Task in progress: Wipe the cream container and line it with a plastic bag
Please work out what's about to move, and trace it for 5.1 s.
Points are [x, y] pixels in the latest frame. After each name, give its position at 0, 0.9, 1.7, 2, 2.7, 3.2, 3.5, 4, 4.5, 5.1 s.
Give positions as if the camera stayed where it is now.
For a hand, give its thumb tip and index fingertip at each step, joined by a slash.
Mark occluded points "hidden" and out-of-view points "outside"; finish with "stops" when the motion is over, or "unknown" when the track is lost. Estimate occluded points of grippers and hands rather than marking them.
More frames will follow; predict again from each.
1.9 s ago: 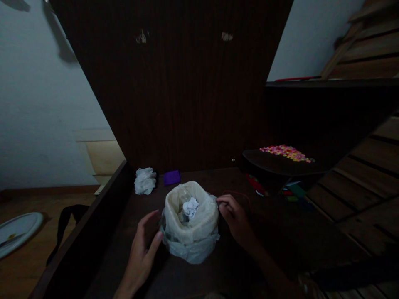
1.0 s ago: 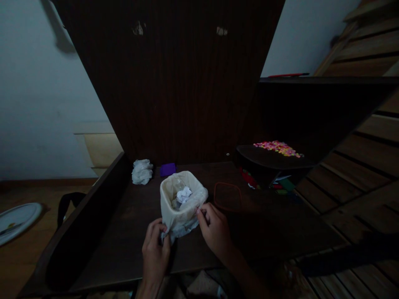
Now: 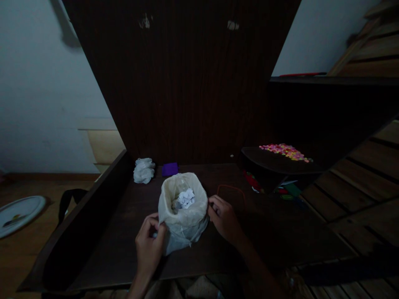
translucent plastic liner bag: [184, 216] [184, 215] [185, 214] [185, 214] [186, 212] [188, 214] [188, 210] stops
brown rim ring: [231, 199] [231, 199] [231, 199] [231, 199] [231, 199] [231, 199] [231, 199] [231, 199] [230, 195] [232, 182]
left hand: [162, 222]/[160, 234] [170, 219]/[168, 221] [160, 213]/[155, 200] [168, 214]/[172, 202] [181, 235]/[167, 187] unknown
right hand: [208, 205]/[205, 209] [202, 213]/[207, 221] [210, 194]/[207, 188] [200, 194]/[199, 194] [209, 179]/[194, 175] [201, 181]/[195, 183] [199, 178]/[196, 182] [204, 181]/[205, 188] [223, 201]/[222, 183] [231, 199]/[230, 172]

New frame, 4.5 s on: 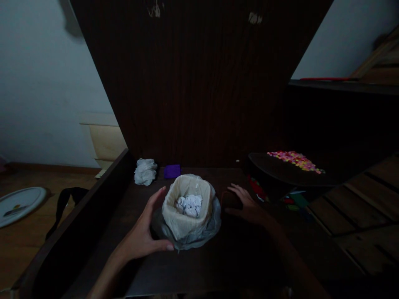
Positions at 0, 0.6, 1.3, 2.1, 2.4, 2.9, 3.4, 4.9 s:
brown rim ring: [235, 203] [238, 192] [187, 198] [186, 196] [187, 196] [188, 196] [189, 198] [192, 195]
left hand: [174, 244]/[162, 190] [179, 219]/[177, 201] [174, 217]/[174, 194] [173, 214]/[174, 194] [173, 213]/[174, 195] [173, 213]/[174, 196] [174, 214]/[172, 195] [189, 221]/[175, 179]
right hand: [226, 210]/[226, 189] [236, 210]/[236, 179] [190, 227]/[186, 181] [186, 226]/[189, 177] [185, 227]/[191, 178] [189, 224]/[197, 175] [200, 222]/[205, 177] [212, 217]/[209, 175]

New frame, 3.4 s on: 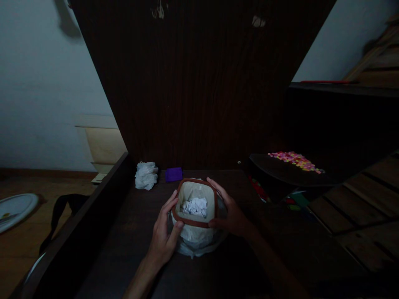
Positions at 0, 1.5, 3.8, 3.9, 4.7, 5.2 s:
cream square container: [196, 216] [199, 211] [197, 208] [197, 208] [201, 208] [219, 189]
translucent plastic liner bag: [197, 229] [199, 226] [197, 219] [197, 220] [200, 219] [218, 198]
brown rim ring: [196, 203] [199, 200] [198, 200] [198, 199] [202, 198] [221, 179]
left hand: [180, 220]/[178, 200] [196, 227]/[180, 184] unknown
right hand: [208, 228]/[209, 180] [220, 222]/[213, 177] [213, 188]/[206, 185] [214, 185]/[206, 183] [216, 233]/[205, 202] unknown

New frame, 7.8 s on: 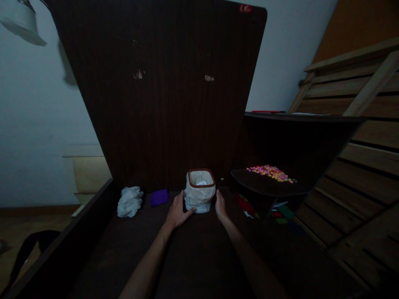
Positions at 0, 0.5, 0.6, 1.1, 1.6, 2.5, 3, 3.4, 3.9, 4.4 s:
left hand: [193, 208]/[184, 191] [182, 220]/[182, 204] [185, 220]/[185, 203] [196, 213]/[195, 215] [197, 206]/[194, 202] unknown
right hand: [217, 190]/[211, 189] [208, 203]/[215, 189] [205, 201]/[214, 182] [204, 210]/[208, 200] [208, 199]/[208, 205] [214, 186]/[212, 186] [213, 182]/[211, 183] unknown

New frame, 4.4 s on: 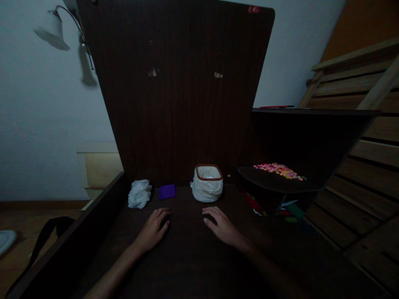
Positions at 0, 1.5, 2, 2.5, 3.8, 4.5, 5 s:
left hand: [168, 220]/[172, 216] [175, 237]/[180, 218] stops
right hand: [204, 220]/[201, 216] [195, 233]/[190, 219] stops

